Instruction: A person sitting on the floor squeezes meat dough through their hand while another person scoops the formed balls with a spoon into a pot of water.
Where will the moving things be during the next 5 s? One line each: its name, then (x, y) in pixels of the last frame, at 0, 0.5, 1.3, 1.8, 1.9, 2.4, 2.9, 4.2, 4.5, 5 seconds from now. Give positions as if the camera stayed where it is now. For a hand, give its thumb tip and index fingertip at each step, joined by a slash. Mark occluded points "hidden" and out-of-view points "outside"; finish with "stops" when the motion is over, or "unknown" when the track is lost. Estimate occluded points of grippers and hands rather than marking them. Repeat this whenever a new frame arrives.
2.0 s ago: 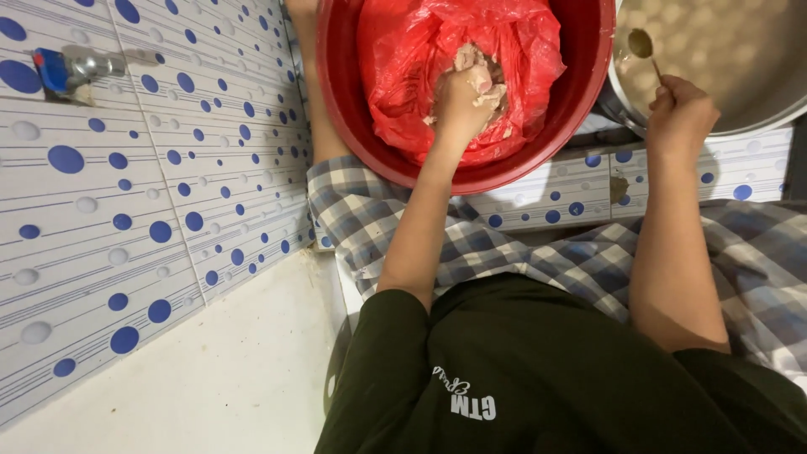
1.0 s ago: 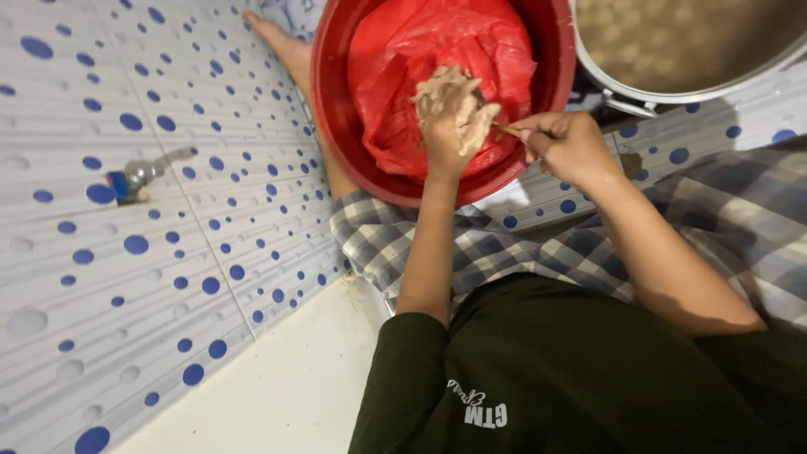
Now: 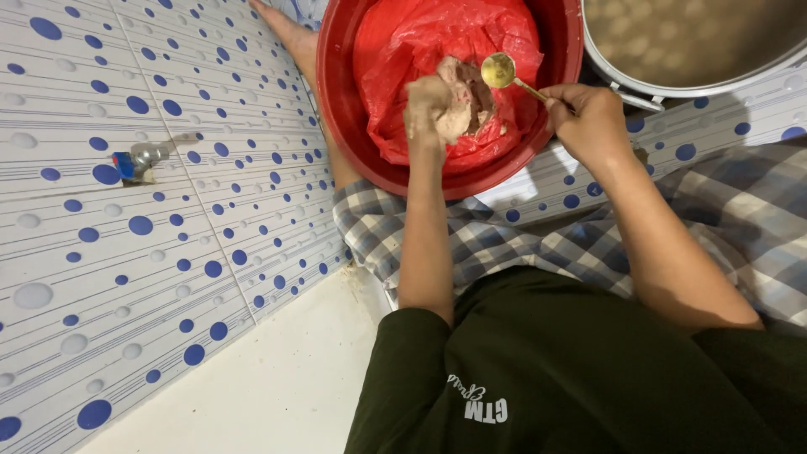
gold metal spoon: (518, 82) (516, 80) (511, 79) (511, 78) (512, 78) (512, 78) (515, 68) (488, 95) (632, 14) outside
handful of meat dough: (444, 113) (448, 117) (458, 114) (455, 109) (455, 108) (458, 109) (457, 103) (470, 96) stops
small meatball: hidden hidden hidden hidden hidden hidden hidden (465, 90) outside hidden
left hand: (427, 87)/(445, 96) (464, 93)/(448, 88) (468, 90)/(459, 80) (468, 97)/(461, 95) (464, 92)/(460, 79) (474, 99)/(463, 85) (456, 87)/(464, 80) (482, 95)/(478, 93) (475, 97)/(475, 104) (477, 97)/(471, 101)
right hand: (551, 101)/(539, 95) (550, 99)/(536, 96) (547, 98)/(535, 90) (549, 98)/(535, 91) (549, 97)/(536, 91) (552, 96)/(537, 91) (555, 92)/(541, 81) (534, 114)/(522, 111) (656, 39)/(639, 32) (670, 27)/(654, 13)

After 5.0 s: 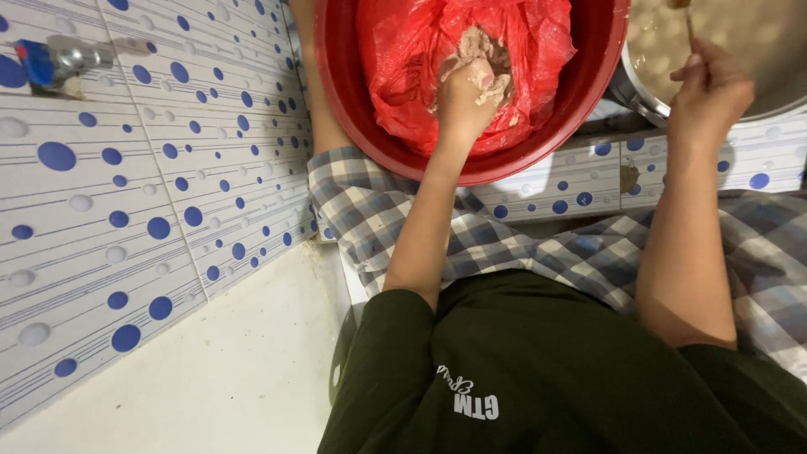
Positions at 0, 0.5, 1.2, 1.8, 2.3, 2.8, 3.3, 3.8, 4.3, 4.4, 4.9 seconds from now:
gold metal spoon: (688, 20) (526, 117) (544, 106) (554, 76) (550, 76) (552, 73) stops
handful of meat dough: (488, 83) (480, 88) (455, 87) (456, 94) (461, 99) (458, 100) (469, 101) (477, 93) (474, 98) (477, 96) (479, 94)
left hand: (497, 84)/(490, 86) (480, 48)/(482, 45) (458, 63)/(445, 60) (427, 58)/(463, 70) (473, 84)/(458, 74) (450, 58)/(464, 74) (492, 91)/(480, 83) (491, 76)/(493, 68) (495, 90)/(495, 91) (499, 87)/(491, 89) (515, 89)/(499, 71)
right hand: (698, 58)/(687, 40) (563, 130)/(547, 128) (578, 130)/(558, 123) (586, 104)/(573, 94) (584, 105)/(569, 96) (587, 103)/(570, 94) stops

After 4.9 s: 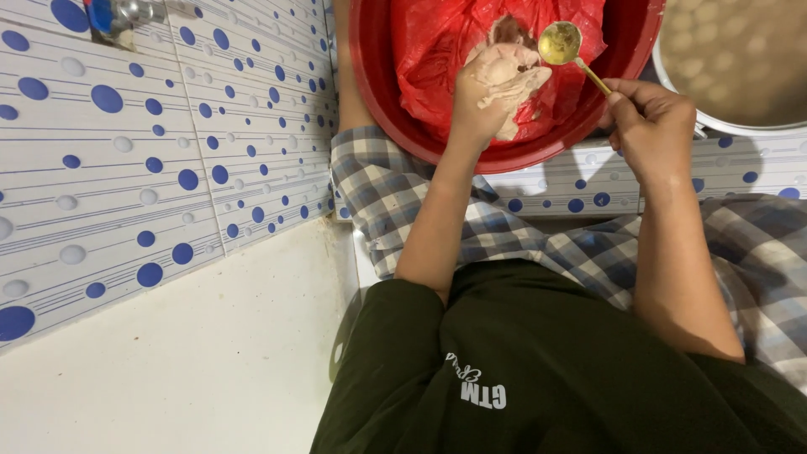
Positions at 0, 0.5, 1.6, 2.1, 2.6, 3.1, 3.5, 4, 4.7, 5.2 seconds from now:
gold metal spoon: (579, 62) (582, 62) (548, 62) (548, 81) (725, 58) (750, 40) (551, 116) (553, 121) (577, 60) (530, 90)
handful of meat dough: (507, 81) (505, 82) (517, 90) (515, 83) (516, 80) (516, 78) (506, 86) (504, 96) (472, 106) (440, 109)
small meatball: hidden hidden (510, 70) (521, 68) (703, 32) hidden hidden hidden hidden hidden
left hand: (543, 78)/(529, 59) (529, 71)/(524, 54) (550, 81)/(540, 73) (530, 82)/(528, 76) (527, 77)/(519, 87) (535, 74)/(523, 81) (510, 32)/(505, 45) (525, 87)/(524, 68) (489, 85)/(469, 82) (459, 89)/(450, 105)
right hand: (616, 93)/(600, 83) (618, 94)/(602, 85) (591, 112)/(579, 91) (584, 111)/(570, 105) (739, 93)/(721, 81) (754, 73)/(746, 55) (592, 137)/(575, 135) (594, 139)/(573, 134) (591, 97)/(584, 89) (532, 105)/(529, 96)

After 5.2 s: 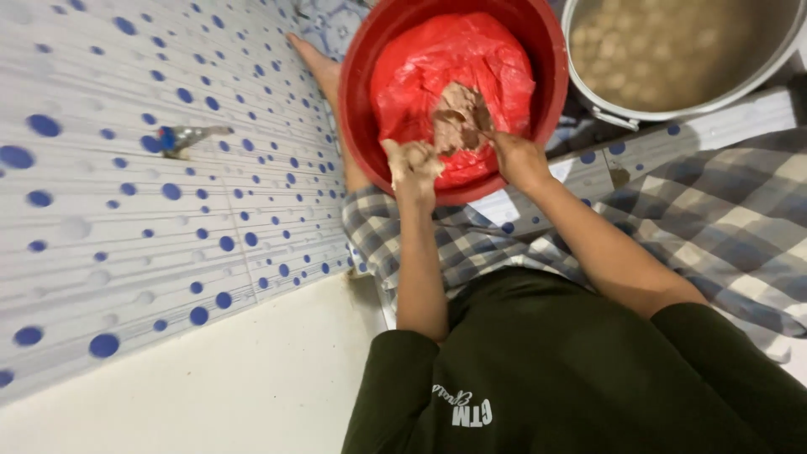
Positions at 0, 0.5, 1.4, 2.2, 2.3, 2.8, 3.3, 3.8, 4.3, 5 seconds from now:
gold metal spoon: (485, 132) (485, 131) (487, 130) (492, 86) (487, 85) (496, 78) (472, 113) (473, 119) (498, 121) (632, 81)
handful of meat dough: (416, 161) (418, 177) (445, 175) (437, 159) (436, 160) (447, 151) (462, 140) (475, 144) (468, 141) (470, 139)
small meatball: hidden hidden hidden hidden hidden hidden (457, 136) (461, 131) (471, 119) hidden
left hand: (426, 144)/(423, 157) (436, 163)/(422, 161) (467, 159)/(452, 157) (457, 152)/(440, 138) (460, 154)/(446, 145) (452, 136)/(457, 130) (487, 137)/(470, 125) (495, 129)/(488, 122) (481, 137)/(477, 142) (481, 135)/(472, 148)
right hand: (490, 142)/(487, 137) (491, 142)/(489, 138) (493, 143)/(493, 140) (521, 108)/(512, 111) (520, 109)/(511, 113) (546, 95)/(542, 98) (526, 131)/(513, 128) (519, 142)/(506, 132) (549, 129)/(541, 133) (658, 89)/(655, 90)

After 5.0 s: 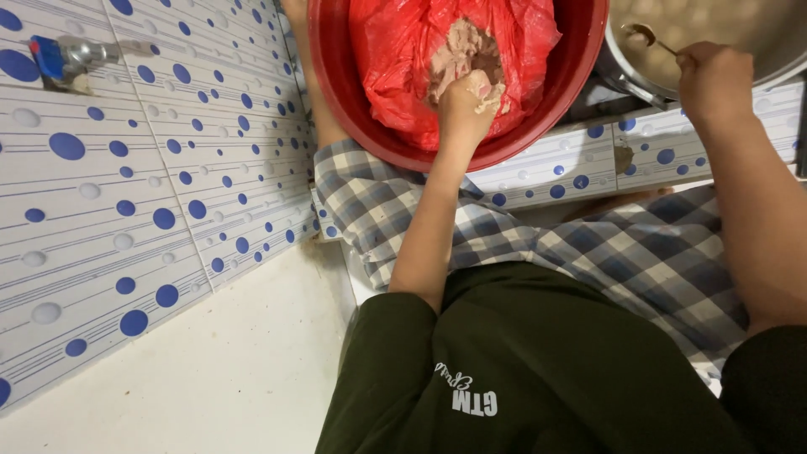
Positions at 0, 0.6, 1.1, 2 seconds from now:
gold metal spoon: (657, 43) (679, 27) (623, 71) (475, 185)
handful of meat dough: (482, 93) (480, 99) (468, 106) (438, 143)
left hand: (495, 90)/(482, 105) (497, 91)/(478, 109) (495, 92)/(463, 103) (463, 140)/(461, 133)
right hand: (684, 57)/(678, 57) (711, 39)/(704, 39) outside/(744, 9) (510, 199)/(498, 192)

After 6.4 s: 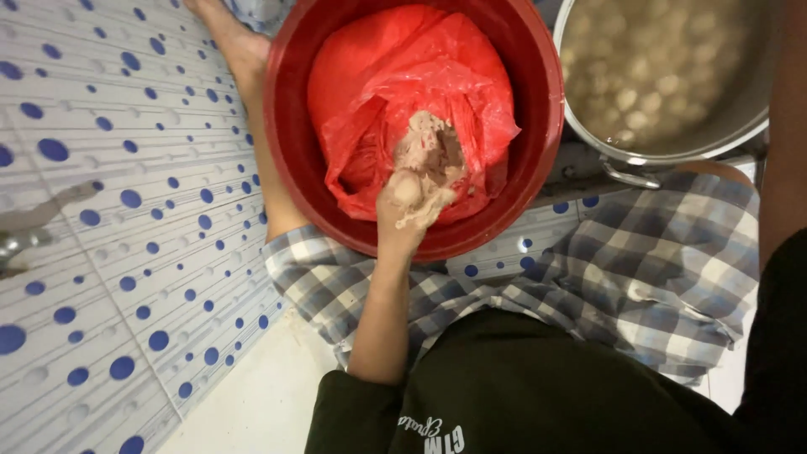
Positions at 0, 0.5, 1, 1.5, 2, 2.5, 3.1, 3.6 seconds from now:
gold metal spoon: hidden hidden hidden (492, 211) (498, 234) (451, 243) (441, 245) (503, 201)
handful of meat dough: (416, 198) (410, 213) (387, 218) (405, 243) (416, 250) (428, 251) (425, 221) (416, 211)
small meatball: hidden hidden hidden (396, 239) (408, 240) (420, 241) (405, 240) (475, 189)
left hand: (437, 193)/(420, 190) (435, 205)/(420, 189) (401, 213)/(403, 203) (437, 242)/(421, 235) (431, 243)/(432, 234) (457, 250)/(444, 236) (448, 216)/(443, 210) (434, 210)/(422, 221)

